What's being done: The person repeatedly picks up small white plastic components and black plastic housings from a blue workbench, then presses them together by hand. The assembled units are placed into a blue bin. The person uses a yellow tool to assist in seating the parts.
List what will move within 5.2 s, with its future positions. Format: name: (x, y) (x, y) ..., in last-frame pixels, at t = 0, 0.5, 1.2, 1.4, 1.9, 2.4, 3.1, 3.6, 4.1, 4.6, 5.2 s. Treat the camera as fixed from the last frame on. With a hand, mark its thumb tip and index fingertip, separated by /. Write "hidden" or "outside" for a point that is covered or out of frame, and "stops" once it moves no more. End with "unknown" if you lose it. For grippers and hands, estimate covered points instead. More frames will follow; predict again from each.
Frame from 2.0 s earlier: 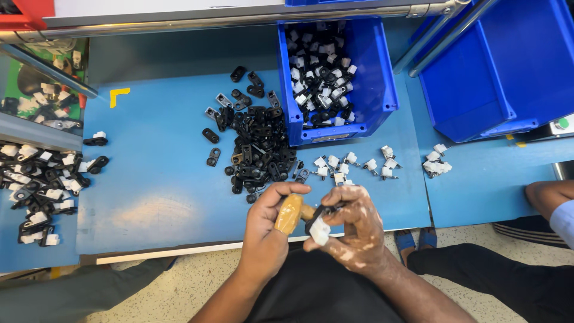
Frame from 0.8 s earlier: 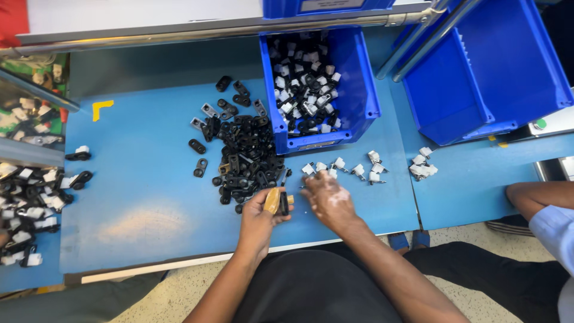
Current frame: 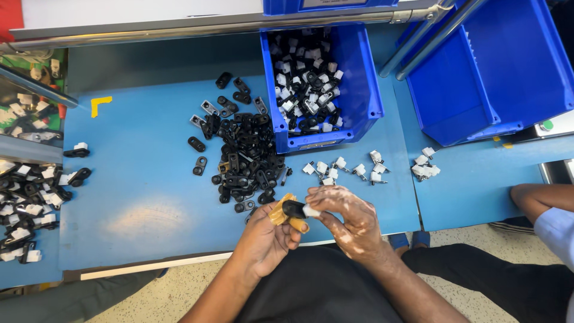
black plastic housing: (293, 209) (303, 214) (306, 221) (317, 223) (316, 223) (316, 224) (320, 213) (309, 220) hidden hidden hidden
white plastic component with metal pin: (311, 211) (313, 211) (317, 216) (330, 230) (339, 232) (311, 244) (313, 233) (317, 234) hidden hidden hidden
black plastic housing: hidden hidden hidden hidden hidden hidden hidden hidden hidden (298, 192) (299, 225)
white plastic component with metal pin: hidden hidden hidden hidden hidden hidden hidden hidden hidden (311, 192) (304, 215)
left hand: (286, 206)/(296, 210) (298, 224)/(297, 203) (300, 223)/(293, 207) (308, 237)/(297, 211) (295, 228)/(289, 215) (309, 228)/(299, 207) (308, 204)/(299, 191) (284, 187)/(293, 176) (294, 182)/(292, 172) (286, 199)/(292, 182) (292, 216)/(294, 206)
right hand: (312, 217)/(311, 206) (311, 222)/(313, 202) (310, 231)/(329, 206) (314, 247)/(333, 216) (317, 248)/(324, 222) (296, 256)/(320, 232) (300, 251)/(328, 210) (309, 250)/(322, 200) (311, 179)/(308, 164) (309, 204)/(306, 180) (309, 217)/(304, 205)

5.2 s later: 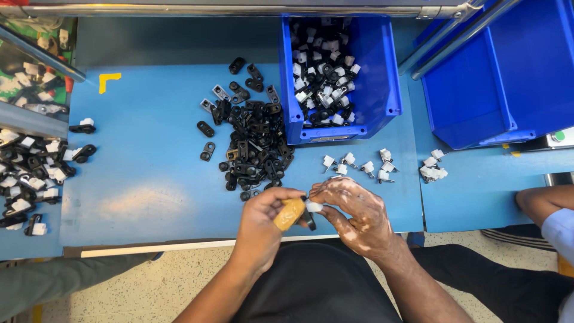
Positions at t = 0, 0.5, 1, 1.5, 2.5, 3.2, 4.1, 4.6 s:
black plastic housing: (307, 216) (308, 203) (310, 215) (312, 190) (318, 202) (345, 188) (368, 187) (326, 188)
white plastic component with metal pin: (314, 206) (320, 200) (318, 201) (319, 200) (341, 204) (367, 199) (363, 205) (332, 200)
left hand: (300, 207)/(303, 197) (310, 217)/(308, 197) (306, 207)/(308, 190) (305, 206)/(303, 180) (301, 201)/(296, 185) (324, 200)/(323, 181) (361, 177)/(351, 167) (298, 159)/(308, 143)
right hand: (319, 209)/(315, 197) (317, 209)/(324, 193) (318, 206)/(324, 193) (316, 213)/(324, 190) (322, 208)/(335, 193) (345, 203)/(356, 190) (354, 217)/(392, 182) (330, 205)/(345, 161)

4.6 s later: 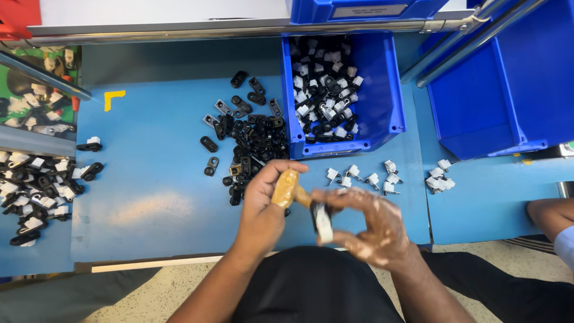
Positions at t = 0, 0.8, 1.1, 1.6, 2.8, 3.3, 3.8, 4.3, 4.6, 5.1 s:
black plastic housing: hidden (309, 191) (315, 194) (321, 216) (332, 233) (324, 216) (334, 230) (336, 220) (334, 214) hidden
white plastic component with metal pin: hidden (333, 188) (338, 200) (336, 213) (351, 224) (339, 232) (333, 246) (340, 233) (336, 225) hidden
left hand: (292, 186)/(301, 170) (300, 206)/(302, 197) (314, 212)/(314, 184) (315, 213)/(325, 207) (322, 230)/(315, 216) (324, 233)/(309, 209) (320, 222)/(318, 208) (318, 224)/(320, 202) (325, 224)/(325, 200) (296, 195)/(300, 184)
right hand: (324, 231)/(336, 190) (331, 197)/(331, 179) (333, 213)/(332, 191) (339, 219)/(338, 210) (343, 231)/(355, 214) (330, 247)/(340, 222) (317, 258)/(347, 233) (324, 249)/(349, 223) (324, 244)/(341, 220) (344, 207)/(348, 192)

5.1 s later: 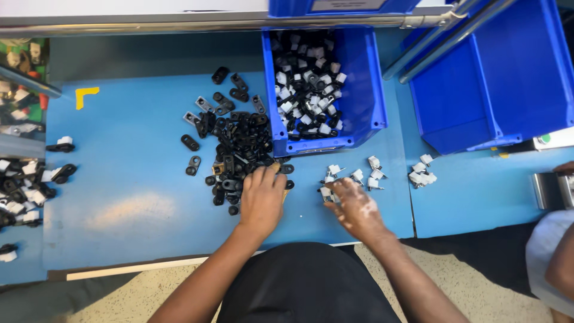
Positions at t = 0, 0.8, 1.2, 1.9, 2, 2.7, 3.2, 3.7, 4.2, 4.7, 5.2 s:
black plastic housing: (288, 185) (297, 218) (302, 225) (304, 225) (299, 226) (307, 223) (312, 231) (312, 227) (314, 227) (309, 217) (307, 222)
white plastic component with metal pin: (326, 193) (313, 208) (312, 220) (312, 213) (308, 216) (319, 220) (336, 230) (339, 229) (334, 239) (330, 233) (308, 244)
left hand: (279, 191)/(283, 179) (289, 215)/(297, 205) (298, 221)/(303, 210) (295, 221)/(300, 202) (296, 222)/(301, 202) (303, 227)/(302, 204) (295, 238)/(295, 214) (299, 236)/(288, 223) (298, 229)/(293, 214) (305, 223)/(298, 209) (303, 222)/(303, 215)
right hand: (328, 201)/(331, 185) (313, 215)/(317, 198) (317, 222)/(313, 212) (314, 220)/(314, 206) (315, 220)/(314, 208) (308, 238)/(321, 212) (318, 248)/(324, 227) (316, 239)/(322, 220) (311, 249)/(320, 233) (315, 234)/(323, 222) (309, 246)/(318, 234)

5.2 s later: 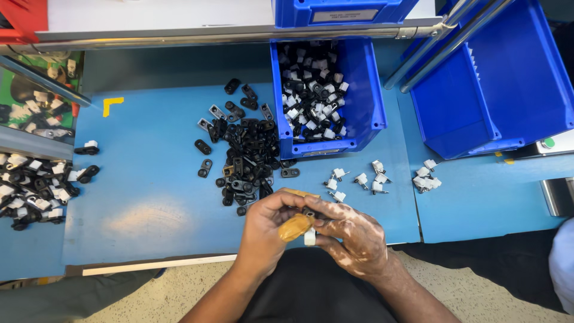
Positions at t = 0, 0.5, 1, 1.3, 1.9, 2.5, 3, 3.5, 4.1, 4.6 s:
black plastic housing: (309, 214) (316, 211) (313, 202) hidden hidden hidden hidden hidden hidden hidden
white plastic component with metal pin: (309, 236) (309, 232) (311, 217) (309, 110) hidden hidden hidden hidden hidden hidden
black plastic housing: hidden hidden hidden hidden hidden hidden hidden hidden (311, 205) (300, 217)
white plastic component with metal pin: hidden hidden hidden hidden hidden hidden hidden (354, 169) (322, 203) (310, 207)
left hand: (305, 214)/(305, 208) (304, 215)/(300, 219) (291, 207)/(301, 211) (276, 182)/(279, 165) (339, 162)/(334, 151) (294, 172)/(298, 147) (288, 171)/(298, 158) (296, 185)/(288, 172) (300, 213)/(304, 191) (294, 210)/(303, 207)
right hand: (311, 239)/(320, 227) (308, 233)/(321, 223) (308, 228)/(325, 211) (330, 172)/(347, 135) (369, 164)/(379, 137) (394, 144)/(410, 131) (339, 167)/(337, 163) (347, 173)/(351, 161) (320, 212)/(319, 197) (316, 214)/(312, 205)

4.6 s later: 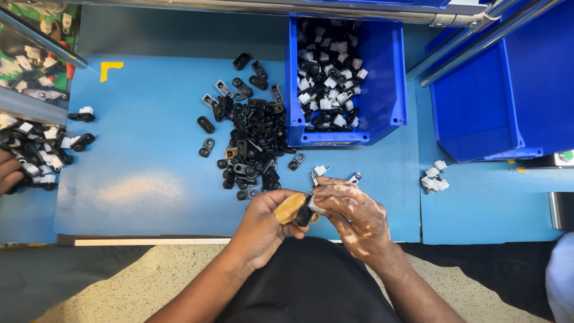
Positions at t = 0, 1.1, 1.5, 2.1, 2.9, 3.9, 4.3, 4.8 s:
black plastic housing: (304, 213) (315, 207) (319, 208) (322, 199) (332, 200) hidden hidden hidden
white plastic component with metal pin: (316, 205) (326, 207) (339, 213) (343, 210) (325, 226) hidden hidden hidden
left hand: (298, 205)/(308, 203) (300, 211)/(302, 194) (305, 216)/(300, 195) (303, 203)/(297, 187) (333, 205)/(322, 170) (262, 202)/(265, 182) (273, 194)/(281, 182) (289, 189)/(281, 172)
right hand: (320, 212)/(318, 203) (321, 215)/(336, 197) (320, 220)/(330, 205) (326, 213)/(334, 200) (323, 224)/(337, 203) (340, 207)/(332, 197) (352, 248)/(337, 227) (341, 182)/(333, 167)

